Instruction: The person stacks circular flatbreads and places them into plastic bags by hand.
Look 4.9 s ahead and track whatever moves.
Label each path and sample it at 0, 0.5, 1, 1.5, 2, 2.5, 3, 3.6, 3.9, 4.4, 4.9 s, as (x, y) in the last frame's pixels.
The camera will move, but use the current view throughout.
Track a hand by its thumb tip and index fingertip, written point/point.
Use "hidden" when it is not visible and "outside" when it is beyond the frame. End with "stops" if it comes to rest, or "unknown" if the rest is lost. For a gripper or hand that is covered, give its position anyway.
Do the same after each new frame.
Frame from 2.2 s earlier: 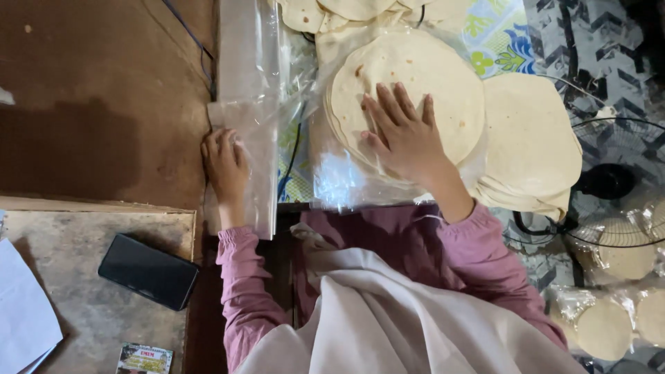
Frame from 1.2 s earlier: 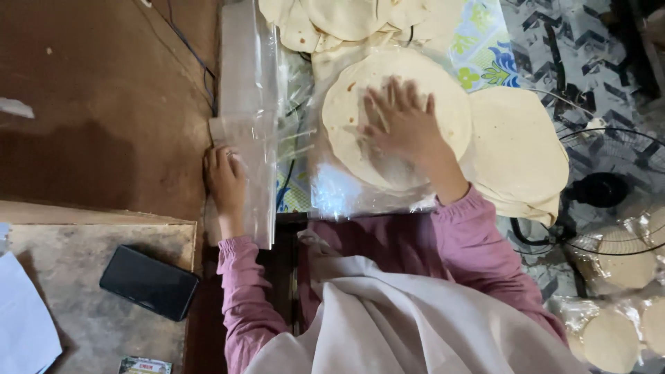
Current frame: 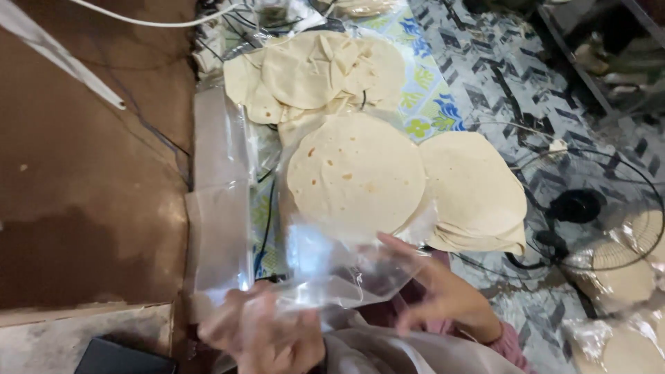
clear plastic sheet: (332, 286) (368, 257) (360, 168) (362, 174) (360, 171) stops
pale round flatbread: (471, 184) (471, 184) (471, 184) (471, 184) (471, 184) (471, 184) (465, 172) (466, 173) (468, 169) stops
left hand: (302, 299)/(260, 301) (329, 248)/(303, 201) (299, 158)/(278, 139) (302, 175)/(277, 156) (305, 178)/(292, 161) (303, 182)/(289, 162) (269, 224)/(270, 212) (262, 224)/(267, 213) stops
right hand: (402, 334)/(376, 235) (412, 232)/(413, 236) (421, 140)/(426, 132) (421, 148)/(416, 146) (419, 161)/(417, 147) (436, 159)/(442, 135) (496, 143)/(502, 142) (494, 142)/(503, 149) (499, 142)/(498, 143) (495, 137)/(494, 140) (496, 138)/(499, 144)

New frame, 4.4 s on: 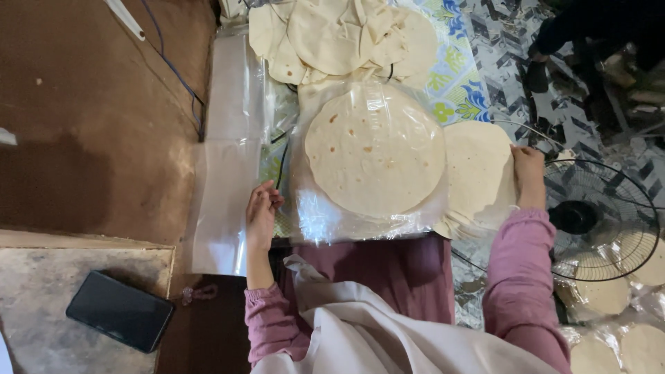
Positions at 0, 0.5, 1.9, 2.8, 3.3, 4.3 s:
pale round flatbread: (479, 171) (481, 170) (453, 274) (423, 293) (373, 176) (385, 173)
left hand: (265, 194)/(270, 183) (263, 196)/(270, 184) (341, 256)/(325, 241) (329, 236)/(336, 217) (331, 146)/(327, 130) (319, 148)/(310, 140)
right hand: (511, 144)/(509, 147) (512, 146)/(513, 152) (444, 305)/(432, 288) (545, 200)/(532, 192) (414, 146)/(418, 129) (428, 154)/(437, 138)

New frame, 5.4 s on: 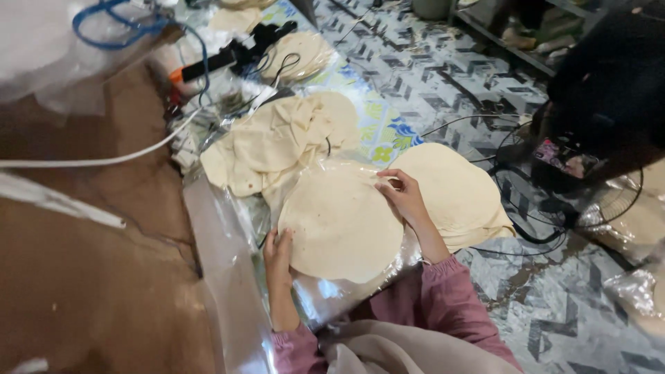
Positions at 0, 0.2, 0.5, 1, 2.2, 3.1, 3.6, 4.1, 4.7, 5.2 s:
right hand: (377, 186)/(378, 177) (376, 187)/(378, 179) (377, 189)/(378, 183) (381, 185)/(383, 180) (378, 176)/(379, 173) (389, 175)/(391, 171) (390, 175)/(392, 171) (389, 177)/(391, 173) (383, 175)/(384, 172) (373, 180)/(365, 169)

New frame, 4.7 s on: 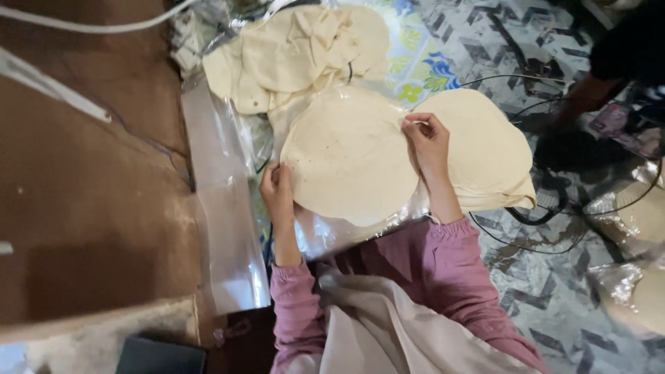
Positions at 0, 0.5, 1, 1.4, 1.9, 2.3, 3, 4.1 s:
pale round flatbread: (349, 159) (344, 165) (342, 148) (338, 147) (351, 156) stops
left hand: (285, 166)/(285, 164) (285, 162)/(280, 162) (291, 161)/(259, 149) (248, 259)/(221, 256) (227, 262)/(197, 261) (176, 343)/(168, 332) (118, 280)/(124, 271) (388, 261)/(391, 258)
right hand: (405, 122)/(408, 119) (395, 125)/(389, 111) (390, 123)/(393, 97) (340, 209)/(343, 146) (335, 198)/(354, 144) (302, 298)/(287, 294) (427, 287)/(414, 280) (382, 282)/(388, 279)

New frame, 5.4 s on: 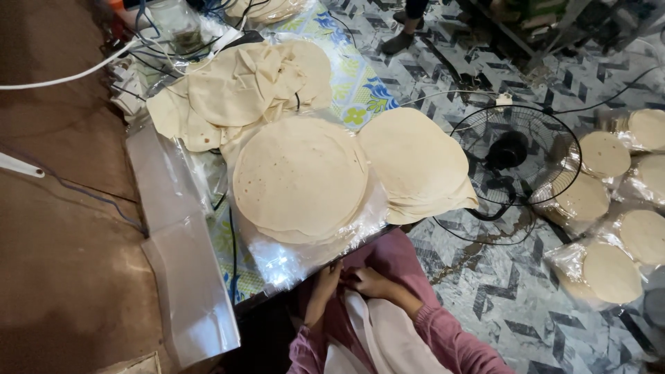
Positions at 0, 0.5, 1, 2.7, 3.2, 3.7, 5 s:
left hand: (341, 260)/(341, 259) (341, 260)/(341, 259) (341, 260)/(341, 259) (372, 367)/(374, 347) (360, 359)/(366, 347) (212, 310)/(177, 316) (194, 283)/(184, 275)

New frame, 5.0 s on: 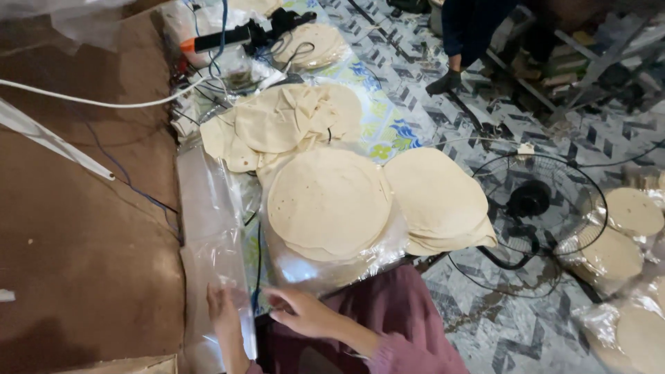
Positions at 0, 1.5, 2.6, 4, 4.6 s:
clear plastic sheet: (220, 291) (219, 300) (327, 200) (330, 202) (332, 202)
stack of clear plastic sheets: (216, 301) (216, 301) (220, 264) (222, 280) (222, 280)
left hand: (223, 286)/(213, 280) (260, 317)/(228, 302) (282, 300)/(245, 272) (300, 223)/(278, 198) (314, 196)/(300, 177)
right hand: (274, 317)/(265, 290) (231, 298)/(249, 280) (346, 134)/(345, 139) (369, 159)/(367, 153) (354, 166)/(357, 150)

